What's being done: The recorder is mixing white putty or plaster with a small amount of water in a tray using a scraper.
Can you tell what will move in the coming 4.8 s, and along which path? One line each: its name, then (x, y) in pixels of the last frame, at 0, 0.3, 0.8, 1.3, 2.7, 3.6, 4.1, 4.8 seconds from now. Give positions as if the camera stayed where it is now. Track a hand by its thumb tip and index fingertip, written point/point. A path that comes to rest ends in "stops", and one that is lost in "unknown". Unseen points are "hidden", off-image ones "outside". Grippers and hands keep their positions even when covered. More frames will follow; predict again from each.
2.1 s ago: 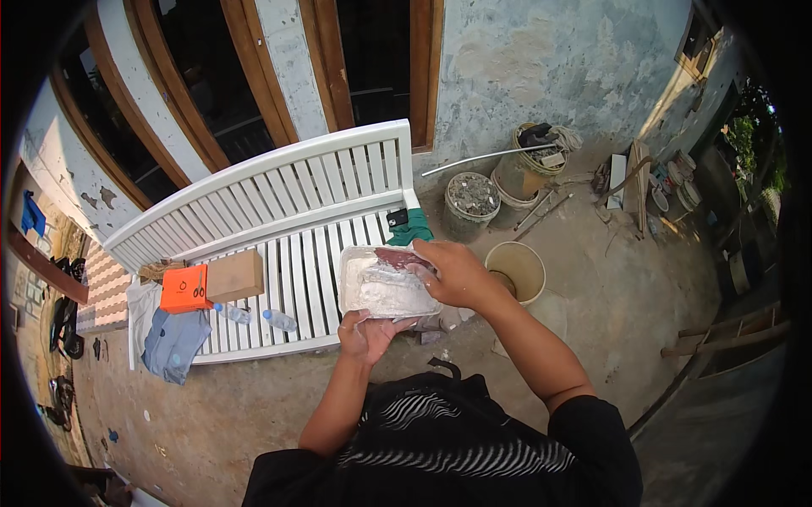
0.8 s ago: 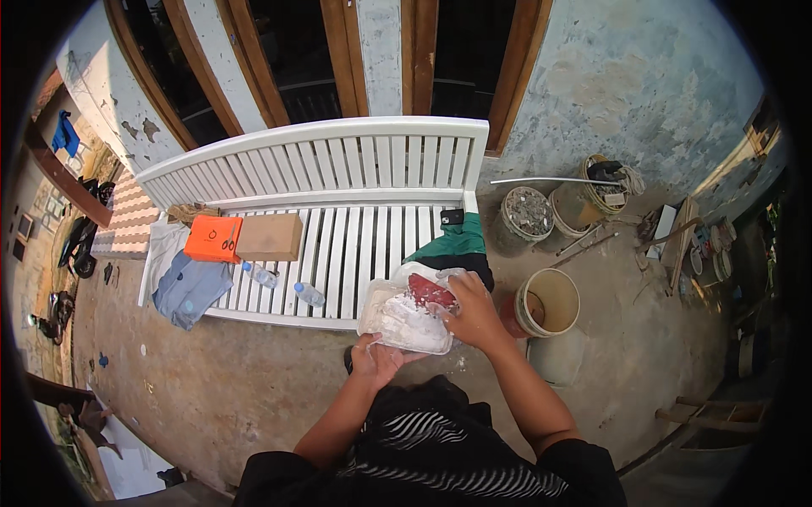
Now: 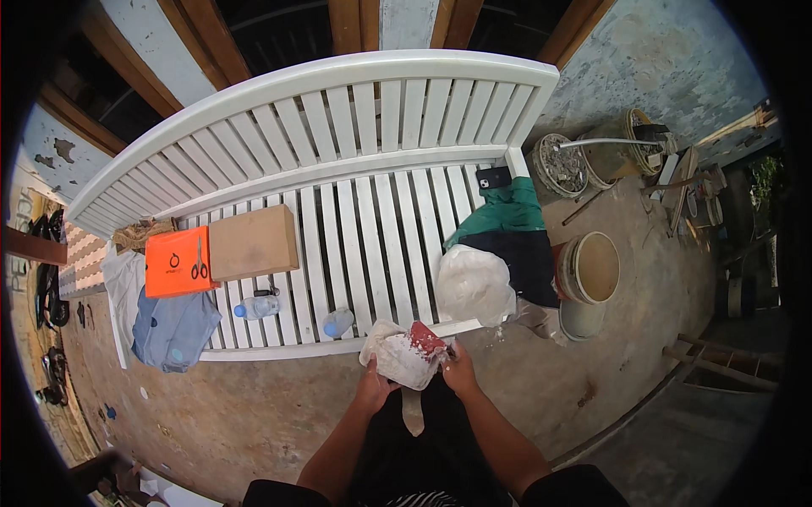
clear plastic tray of white putty: (401, 355) (402, 324) (395, 309) (395, 299) stops
red scraper: (425, 340) (423, 312) (413, 294) stops
clear plastic water bottle: (339, 322) (339, 322) (339, 322) (339, 320) (378, 328) (368, 328) stops
blue bottle cap: (331, 330) (331, 330) (331, 330) (334, 325) (397, 309) (415, 298) (415, 302) (416, 308)
left hand: (373, 353)/(389, 348) (380, 322)/(389, 327) (377, 324)/(383, 336) (355, 326)/(329, 311) (376, 348)/(369, 325) (369, 347)/(359, 326) stops
right hand: (440, 353)/(439, 344) (433, 320)/(440, 313) (426, 302)/(434, 293) (410, 306)/(419, 305) (398, 324)/(405, 311) (417, 317)/(419, 299) unknown

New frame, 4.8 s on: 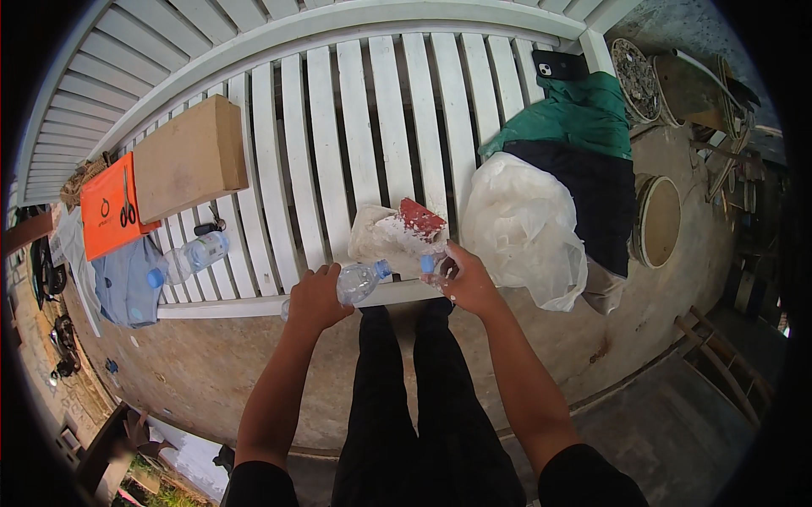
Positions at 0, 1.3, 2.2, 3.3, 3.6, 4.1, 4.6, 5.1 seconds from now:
clear plastic tray of white putty: (393, 241) (393, 241) (393, 241) (404, 247) (400, 254) (401, 308) (563, 453) hidden
red scraper: (420, 221) (420, 221) (420, 221) (428, 226) (422, 233) (435, 269) (678, 390) hidden
clear plastic water bottle: (348, 284) (351, 288) (332, 279) (288, 263) stops
blue bottle cap: (426, 264) (401, 273) (349, 278) (262, 289) stops
left hand: (348, 310)/(335, 276) (348, 312)/(337, 281) (345, 297)/(325, 263) (311, 263)/(276, 250) (315, 276)/(283, 263) (302, 326)/(375, 283) outside/(549, 446) unknown
right hand: (424, 279)/(430, 250) (403, 289)/(411, 266) (399, 267)/(419, 271) (442, 268)/(449, 263) (443, 272)/(447, 265) (474, 317)/(479, 307) (672, 454)/(698, 408) unknown

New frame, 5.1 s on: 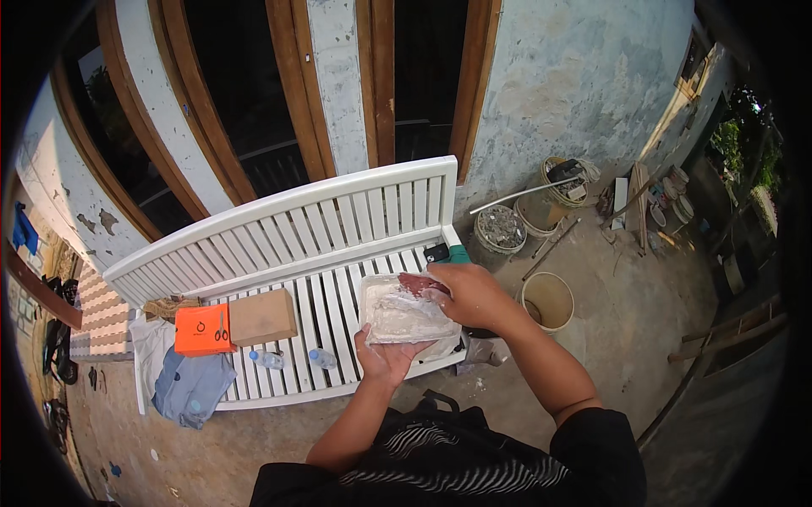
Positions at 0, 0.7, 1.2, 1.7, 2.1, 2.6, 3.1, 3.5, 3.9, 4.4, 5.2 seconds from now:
clear plastic tray of white putty: (406, 309) (405, 307) (401, 303) (398, 300) (406, 298) (408, 300) (415, 300) (403, 301) (402, 299) (377, 296) (358, 293)
red scraper: (420, 286) (409, 299) (417, 282) (407, 293) (418, 280) (420, 291) (435, 265) (404, 298) (418, 268) (387, 266) (354, 281)
left hand: (367, 322)/(398, 298) (372, 318)/(401, 294) (368, 319)/(396, 292) (371, 313)/(397, 287) (374, 312)/(403, 286) (375, 312)/(405, 287) (381, 320)/(403, 291) (382, 319)/(401, 293) (365, 312)/(392, 288) (332, 302)/(369, 282) (316, 302)/(353, 284)
right hand: (431, 296)/(432, 277) (430, 309)/(422, 294) (435, 293)/(431, 277) (428, 300)/(423, 285) (432, 290)/(433, 273) (432, 303)/(430, 286) (449, 279)/(444, 260) (426, 311)/(420, 294) (430, 281)/(431, 266) (398, 285)/(394, 264) (373, 302)/(364, 281)

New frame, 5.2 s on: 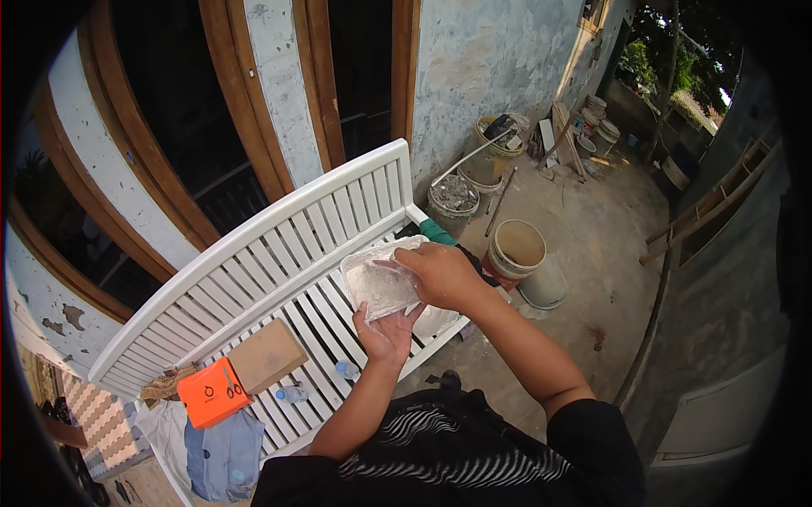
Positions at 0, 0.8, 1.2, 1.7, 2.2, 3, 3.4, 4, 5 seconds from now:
clear plastic tray of white putty: (384, 280) (370, 290) (389, 288) (384, 291) (391, 291) (378, 309) (389, 326) (386, 348) (384, 346)
red scraper: (390, 265) (379, 283) (383, 252) (384, 273) (390, 257) (390, 279) (404, 294) (391, 329) (381, 325)
blue bottle cap: (341, 368) (341, 368) (341, 368) (341, 368) (341, 368) (341, 368) (341, 368) (341, 368) (366, 351)
left hand: (359, 299)/(380, 272) (340, 304)/(370, 279) (345, 304)/(376, 278) (350, 305)/(376, 279) (350, 306)/(378, 279) (347, 324)/(369, 302) (361, 342)/(381, 328) (370, 366)/(384, 367) (369, 372)/(352, 360)
right hand: (417, 276)/(404, 259) (393, 302)/(373, 286) (403, 257)/(390, 236) (403, 276)/(391, 262) (413, 263)/(394, 242) (400, 291)/(400, 273) (407, 300)/(408, 295) (398, 332)/(400, 328) (367, 359)/(379, 352)

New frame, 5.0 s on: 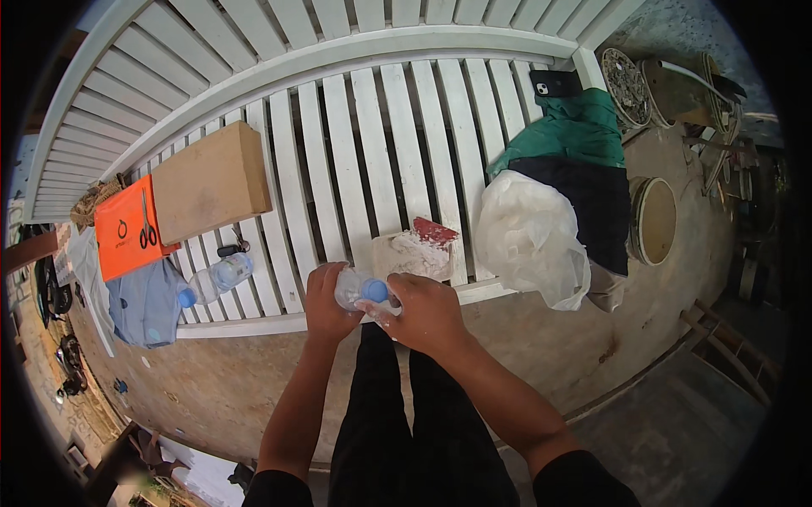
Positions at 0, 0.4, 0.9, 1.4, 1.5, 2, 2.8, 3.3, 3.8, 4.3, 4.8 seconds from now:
red scraper: (433, 233) (433, 233) (433, 233) (431, 235) (431, 237) (419, 243) (415, 249) (417, 248) (419, 243) (417, 229) (417, 229)
clear plastic water bottle: (354, 290) (371, 302) (378, 300) (370, 287) (371, 287) (367, 292) stops
blue bottle cap: (374, 290) (400, 302) (450, 272) hidden hidden hidden hidden hidden hidden (471, 255) (454, 275)
left hand: (364, 297)/(342, 264) (373, 321)/(365, 281) (374, 323)/(371, 282) (372, 309)/(365, 275) (372, 307)/(363, 273) (370, 311)/(363, 277) stops
right hand: (367, 306)/(400, 297) (398, 317)/(415, 297) (436, 279)/(439, 271) (449, 242)/(457, 232) (447, 243)/(453, 233) (445, 244)/(443, 236) (435, 249)/(437, 243) (435, 248)/(437, 242) (437, 247)/(442, 234) (466, 266)/(464, 250) (442, 286)/(449, 270)

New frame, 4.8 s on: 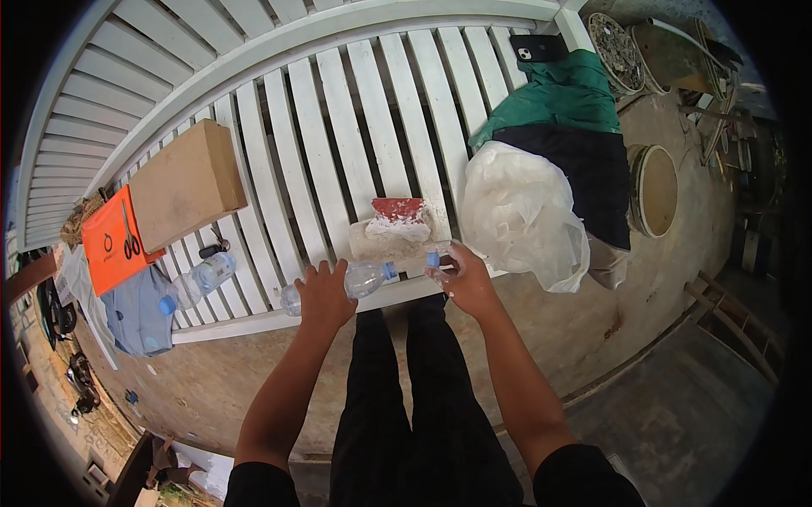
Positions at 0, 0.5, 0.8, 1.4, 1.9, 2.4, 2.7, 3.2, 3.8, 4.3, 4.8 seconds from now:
clear plastic tray of white putty: (395, 241) (395, 241) (395, 241) (395, 241) (395, 241) (395, 241) (397, 243) (390, 250) (393, 364) outside hidden
red scraper: (397, 212) (397, 212) (397, 212) (397, 212) (397, 212) (397, 212) (400, 211) (400, 216) (510, 281) hidden hidden
clear plastic water bottle: (345, 284) (347, 289) (347, 292) (364, 296) (298, 257) stops
blue bottle cap: (433, 260) (397, 278) (394, 280) (389, 278) (282, 263) (266, 284) (274, 283) stops
left hand: (350, 302)/(340, 268) (354, 307)/(346, 269) (355, 309)/(347, 270) (368, 321)/(363, 280) (325, 264)/(295, 238) (318, 259)/(282, 240) (332, 273)/(301, 266) (353, 267)/(349, 270) (270, 423)/(352, 325) unknown
right hand: (427, 270)/(433, 253) (405, 288)/(410, 270) (403, 291)/(410, 275) (386, 280)/(404, 269) (404, 242)/(418, 247) (433, 244)/(450, 233) (433, 245)/(448, 233) (439, 255)/(447, 248) (530, 403)/(550, 364) unknown

